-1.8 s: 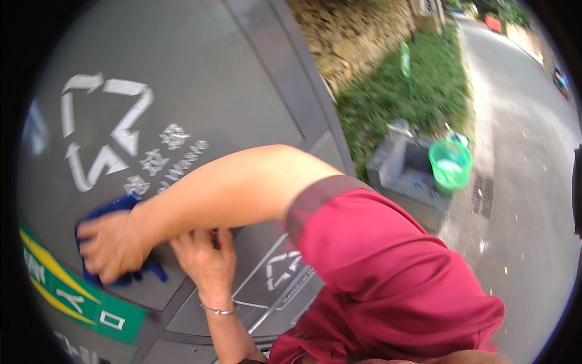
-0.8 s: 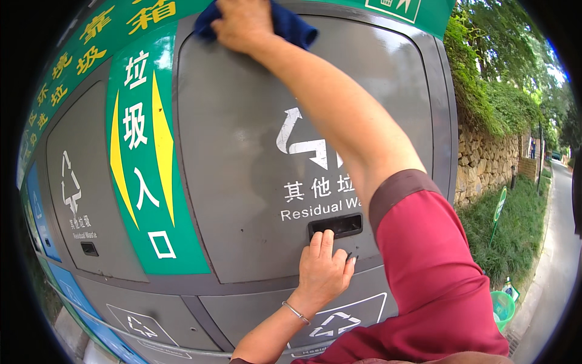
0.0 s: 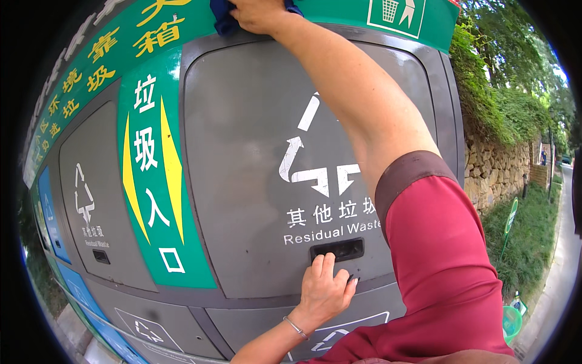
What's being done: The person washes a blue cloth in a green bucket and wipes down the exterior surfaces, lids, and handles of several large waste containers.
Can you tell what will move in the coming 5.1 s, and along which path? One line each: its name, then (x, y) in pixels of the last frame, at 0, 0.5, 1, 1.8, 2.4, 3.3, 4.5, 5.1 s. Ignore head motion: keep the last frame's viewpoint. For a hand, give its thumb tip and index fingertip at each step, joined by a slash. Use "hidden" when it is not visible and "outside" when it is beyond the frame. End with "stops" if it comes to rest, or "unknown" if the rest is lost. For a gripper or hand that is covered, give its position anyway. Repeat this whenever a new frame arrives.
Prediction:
blue cloth: (232, 14) (440, 27) (452, 23) (178, 40) (148, 63) (116, 116) (141, 164) (140, 137)
left hand: (353, 282)/(341, 278) (354, 281)/(341, 281) (354, 283)/(340, 280) (285, 301)/(287, 287) (216, 295)/(211, 273) (219, 298)/(210, 272) outside/(156, 363) (121, 287)/(107, 272)
right hand: (245, 5)/outside outside (435, 11)/(453, 12) (188, 8)/outside (156, 56)/(152, 40) (115, 124)/(110, 114) (167, 180)/(143, 173) unknown

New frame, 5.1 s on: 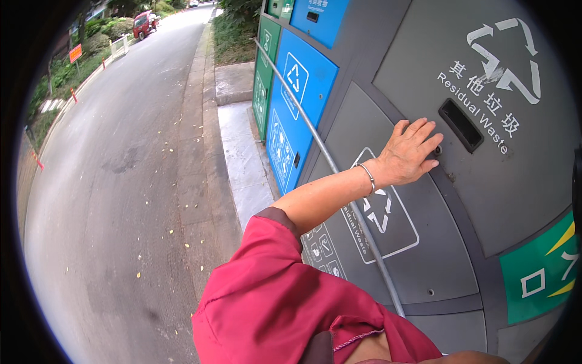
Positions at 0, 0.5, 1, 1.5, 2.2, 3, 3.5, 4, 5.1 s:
left hand: (432, 165)/(440, 138) (414, 146)/(420, 127) (391, 125)/(392, 111) (338, 87)/(337, 78) (306, 87)/(304, 82) (286, 90)/(284, 86) (266, 69)/(263, 67) (269, 67)/(265, 68) (291, 71)/(291, 69)

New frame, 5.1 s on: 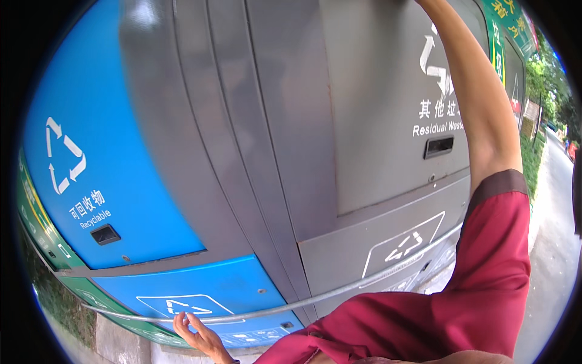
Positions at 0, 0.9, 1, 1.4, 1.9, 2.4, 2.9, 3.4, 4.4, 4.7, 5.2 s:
blue cloth: hidden (411, 149) (411, 167) (374, 174) (466, 172) (408, 226) (427, 207) (411, 214) (420, 232) (371, 264) (409, 247)
left hand: (185, 319)/(179, 315) (299, 228)/(289, 209) (326, 194)/(329, 173) (360, 118)/(385, 98) (383, 122)/(396, 105) (379, 211)/(380, 194) (362, 219)/(365, 207) (319, 240)/(319, 227) (306, 248)/(296, 232) (311, 244)/(303, 228) (311, 244)/(301, 225)
right hand: outside (420, 152)/(415, 128) (419, 164)/(413, 141) (374, 196)/(362, 191) (486, 162)/(487, 152) (399, 238)/(400, 228) (421, 215)/(427, 204) (409, 216)/(418, 203) (414, 220)/(428, 226) (354, 260)/(381, 252) (403, 250)/(415, 242)

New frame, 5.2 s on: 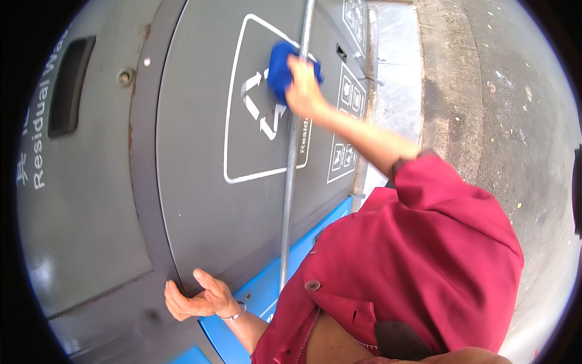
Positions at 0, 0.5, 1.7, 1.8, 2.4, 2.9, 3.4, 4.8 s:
blue cloth: (289, 71) (315, 66) (331, 145) (317, 164) (306, 31) (243, 35) (169, 42) outside
left hand: (192, 269)/(169, 281) (188, 279)/(170, 291) (180, 281)/(159, 290) (180, 282)/(160, 291) (188, 279)/(166, 287) (200, 269)/(175, 281) (106, 170)/(71, 150) (93, 77)/(81, 74)
right hand: (289, 81)/(287, 60) (306, 59)/(310, 57) (322, 142)/(329, 141) (302, 177)/(315, 161) (304, 41)/(309, 26) (245, 50)/(236, 29) (186, 42)/(159, 33) unknown

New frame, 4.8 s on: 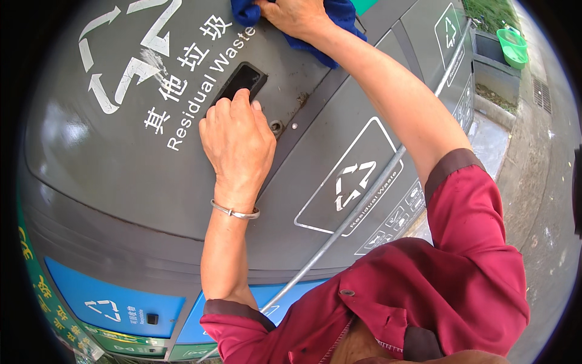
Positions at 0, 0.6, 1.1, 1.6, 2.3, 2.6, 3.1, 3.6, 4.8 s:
blue cloth: (305, 23) (308, 37) (306, 36) (303, 45) (310, 40) (299, 73) (323, 59) (153, 109) (516, 250)
left hand: (255, 106)/(246, 94) (256, 104)/(246, 94) (259, 100)/(247, 91) (256, 105)/(245, 98) (257, 94)/(245, 89) (256, 102)/(240, 92) (261, 107)/(250, 95) (265, 125)/(247, 103) (250, 113)/(226, 100)
right hand: (263, 3)/outside (275, 25)/outside outside (259, 35)/(257, 2) outside (273, 88)/(265, 65) (308, 65)/(299, 48) (150, 139)/(135, 133) (526, 237)/(520, 241)

